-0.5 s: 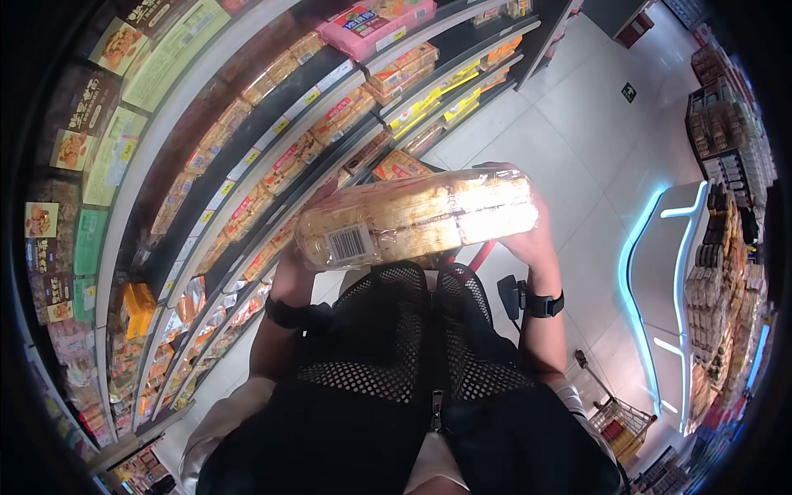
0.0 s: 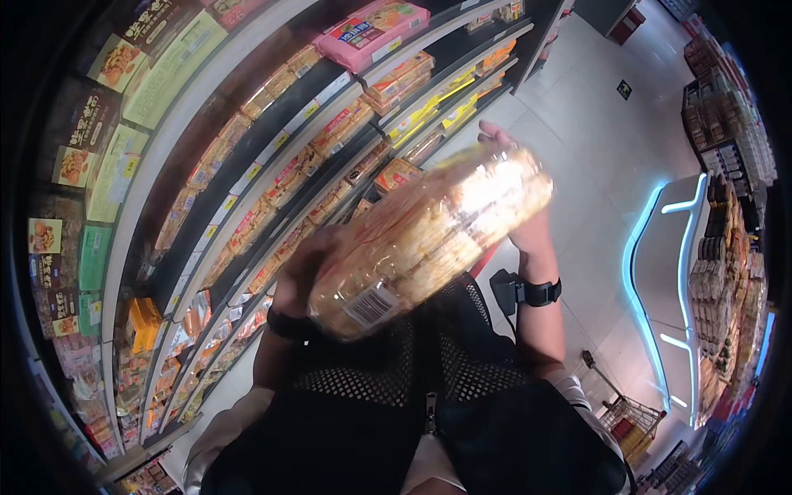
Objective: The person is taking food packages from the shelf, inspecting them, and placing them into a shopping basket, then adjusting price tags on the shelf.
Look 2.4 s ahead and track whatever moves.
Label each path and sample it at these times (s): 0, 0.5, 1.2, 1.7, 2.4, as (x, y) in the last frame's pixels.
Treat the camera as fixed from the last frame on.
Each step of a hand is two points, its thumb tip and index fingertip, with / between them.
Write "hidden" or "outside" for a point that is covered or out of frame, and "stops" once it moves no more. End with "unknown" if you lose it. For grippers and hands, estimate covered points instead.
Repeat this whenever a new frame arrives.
clear-wrapped pack of golden pastries: (431, 240) (345, 220) (310, 234) hidden hidden
left hand: (332, 272)/(364, 225) (385, 224)/(414, 191) (274, 254)/(266, 235) (238, 233)/(230, 230) (241, 237)/(234, 233)
right hand: (475, 190)/(487, 138) (425, 269)/(404, 199) (401, 275)/(401, 251) (407, 321)/(421, 307) (440, 334)/(452, 322)

